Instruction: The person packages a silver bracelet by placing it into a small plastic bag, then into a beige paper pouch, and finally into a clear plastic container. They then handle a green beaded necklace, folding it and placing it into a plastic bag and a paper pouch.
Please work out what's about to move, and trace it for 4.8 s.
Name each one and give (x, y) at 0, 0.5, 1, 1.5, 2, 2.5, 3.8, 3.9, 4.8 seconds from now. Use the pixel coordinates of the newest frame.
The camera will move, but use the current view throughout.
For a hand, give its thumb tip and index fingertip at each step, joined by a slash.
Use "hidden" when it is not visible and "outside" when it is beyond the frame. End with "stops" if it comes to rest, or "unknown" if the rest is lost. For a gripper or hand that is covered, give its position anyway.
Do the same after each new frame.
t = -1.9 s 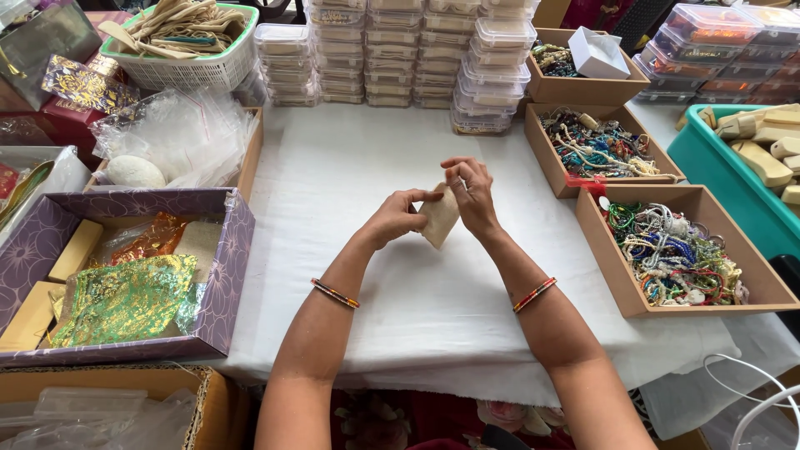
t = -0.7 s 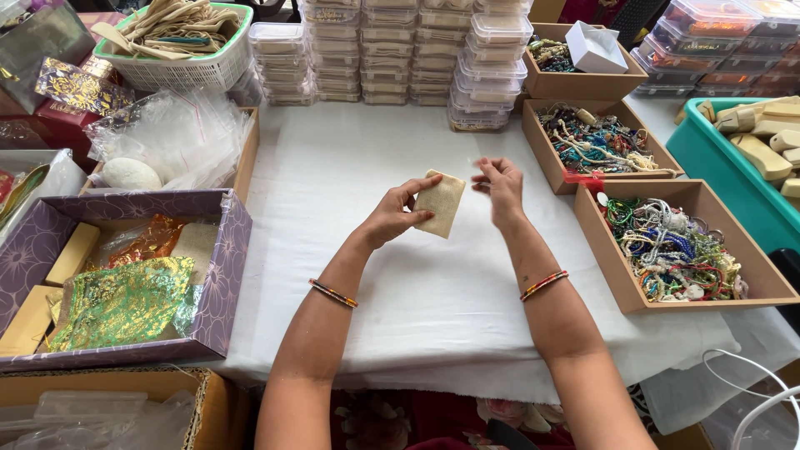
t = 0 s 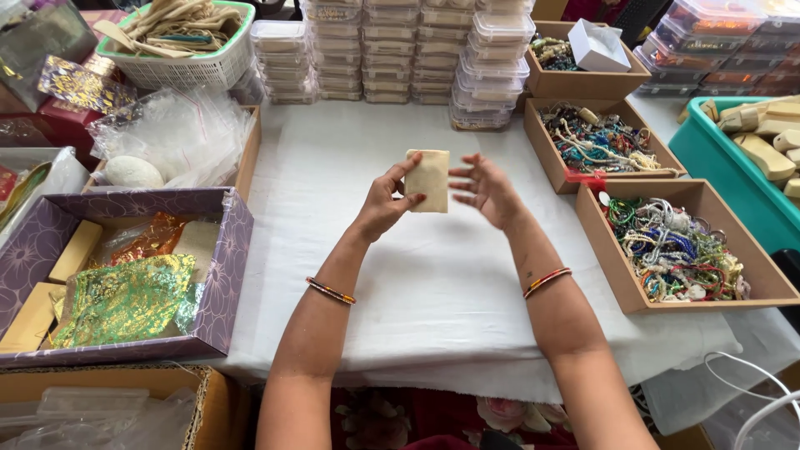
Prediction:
beige paper pouch: (428, 180) (413, 177) (410, 186) (412, 183) (411, 186) (425, 197) (434, 213) (433, 215) (433, 196)
left hand: (429, 203)/(424, 157) (409, 180)/(396, 157) (397, 175)/(406, 181) (410, 192)/(404, 170) (407, 200)/(398, 174) (412, 186)/(411, 174) (425, 203)/(419, 193) (425, 212)/(424, 206) (421, 201)/(426, 194)
right hand: (476, 155)/(469, 160) (413, 216)/(424, 166) (422, 202)/(419, 193) (421, 198)/(422, 198) (420, 216)/(417, 201) (442, 175)/(441, 176) (439, 182)/(447, 176) (435, 186)/(443, 181) (445, 165)/(442, 161)

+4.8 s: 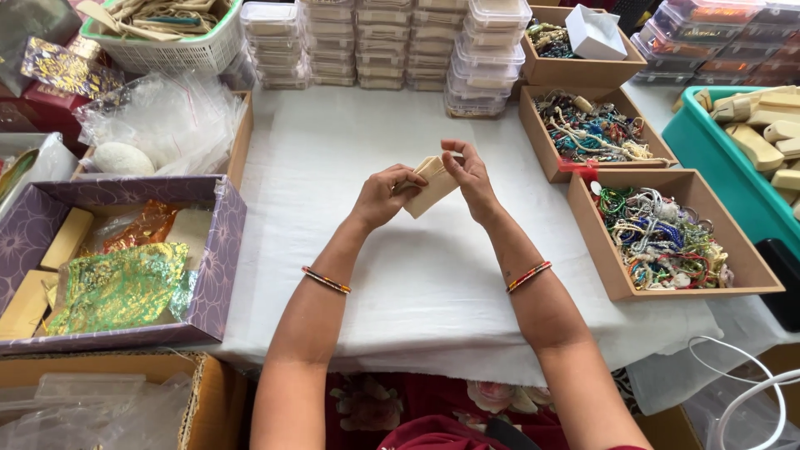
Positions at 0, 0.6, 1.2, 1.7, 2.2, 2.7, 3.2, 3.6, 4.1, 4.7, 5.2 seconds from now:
beige paper pouch: (431, 185) (419, 178) (438, 177) (441, 176) (476, 156) (473, 157) (463, 156) (415, 197) (419, 196) hidden hidden
clear plastic container: hidden hidden hidden (156, 182) (411, 172) (422, 184) (414, 182) (419, 186) (423, 192) stops
left hand: (418, 191)/(424, 183) (236, 171)/(239, 160) outside (181, 223)/(157, 223) (422, 184)/(398, 190) (410, 206)/(401, 158) (416, 198)/(392, 164) (422, 228)/(405, 162) (417, 218)/(409, 197) (411, 214)/(407, 183) (413, 217)/(412, 190)
right hand: (443, 154)/(440, 149) (423, 182)/(425, 175) (441, 173)/(447, 173) (446, 170)/(450, 171) (480, 155)/(483, 156) (483, 156)/(498, 150) (476, 156)/(488, 145) (433, 192)/(428, 187) (434, 216)/(432, 205) (434, 183)/(446, 161) (435, 223)/(428, 178)

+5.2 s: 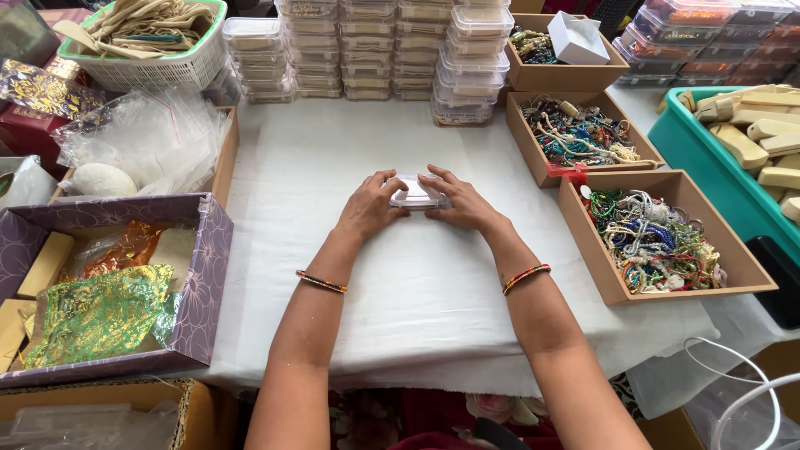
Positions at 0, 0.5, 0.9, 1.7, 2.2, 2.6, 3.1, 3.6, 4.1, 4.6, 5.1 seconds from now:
clear plastic container: (416, 193) (416, 191) (416, 188) (408, 178) (221, 13) outside (244, 4) outside stops
left hand: (405, 216)/(403, 189) (404, 215)/(401, 188) (410, 196)/(397, 171) (400, 183)/(404, 150) (249, 16)/(237, 4) outside (245, 28)/(246, 17) (362, 107)/(357, 86) (340, 117)/(340, 114) (341, 121)/(341, 119) (326, 114)/(328, 116)
right hand: (427, 220)/(419, 177) (428, 220)/(418, 180) (425, 200)/(425, 171) (411, 189)/(406, 161) (405, 181)/(403, 159) (406, 175)/(402, 160) (404, 178)/(400, 162) (408, 171)/(409, 163) (618, 151)/(627, 132) (644, 156)/(640, 151) unknown

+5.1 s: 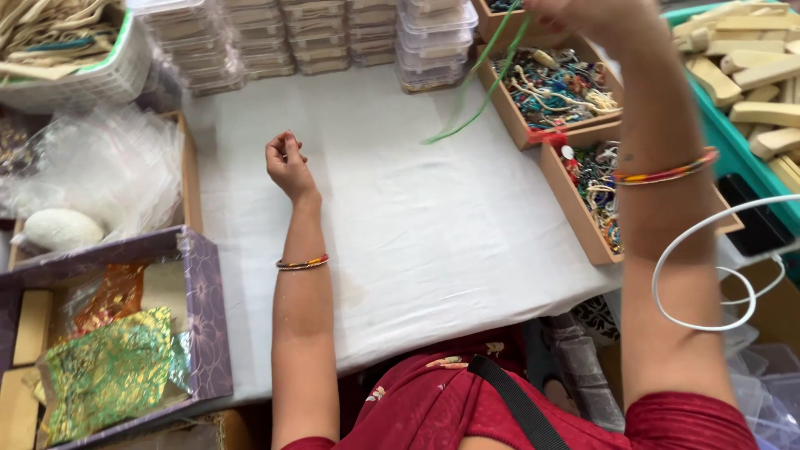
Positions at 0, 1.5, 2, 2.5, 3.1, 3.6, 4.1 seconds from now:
green beaded necklace: hidden (346, 165) (367, 152) (374, 159) (377, 167) stops
left hand: (292, 135)/(295, 136) (314, 171)/(319, 170) (308, 175)/(313, 171) (335, 180)/(337, 177) (347, 180)/(348, 179) (338, 184)/(336, 183) (342, 182)/(340, 180)

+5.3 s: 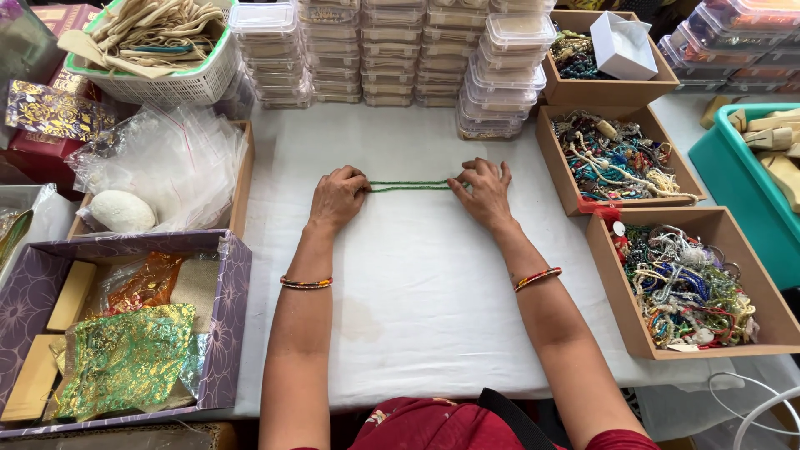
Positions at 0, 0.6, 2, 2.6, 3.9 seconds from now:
left hand: (365, 189)/(368, 189) (376, 198)/(368, 194) (374, 195)/(377, 194) (397, 196)/(389, 165) (389, 204)/(393, 205)
right hand: (451, 179)/(458, 183) (452, 179)/(463, 182) (456, 180)/(464, 180) (414, 210)/(421, 176) (429, 195)/(429, 190)

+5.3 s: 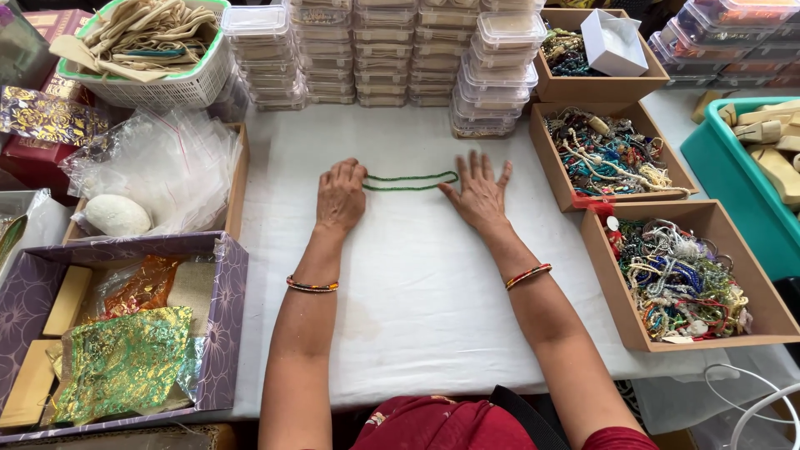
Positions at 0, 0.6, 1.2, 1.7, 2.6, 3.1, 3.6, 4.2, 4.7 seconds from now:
green beaded necklace: (409, 183) (416, 204) (423, 193) (423, 185) (414, 190) (421, 192) (412, 190) (393, 189) (396, 185)
left hand: (361, 188)/(365, 182) (386, 204)/(391, 185) (384, 195)/(374, 198) (378, 202)/(377, 201) (376, 203)/(376, 196) (384, 204)/(380, 204) (371, 191)/(365, 191) (342, 184)/(327, 180) (353, 192)/(352, 184)
right hand: (438, 185)/(457, 160) (443, 177)/(454, 185) (458, 165)/(472, 177) (457, 167)/(469, 173) (425, 192)/(433, 180) (413, 212)/(417, 174) (445, 184)/(451, 158) (426, 205)/(436, 198) (423, 202)/(426, 178)

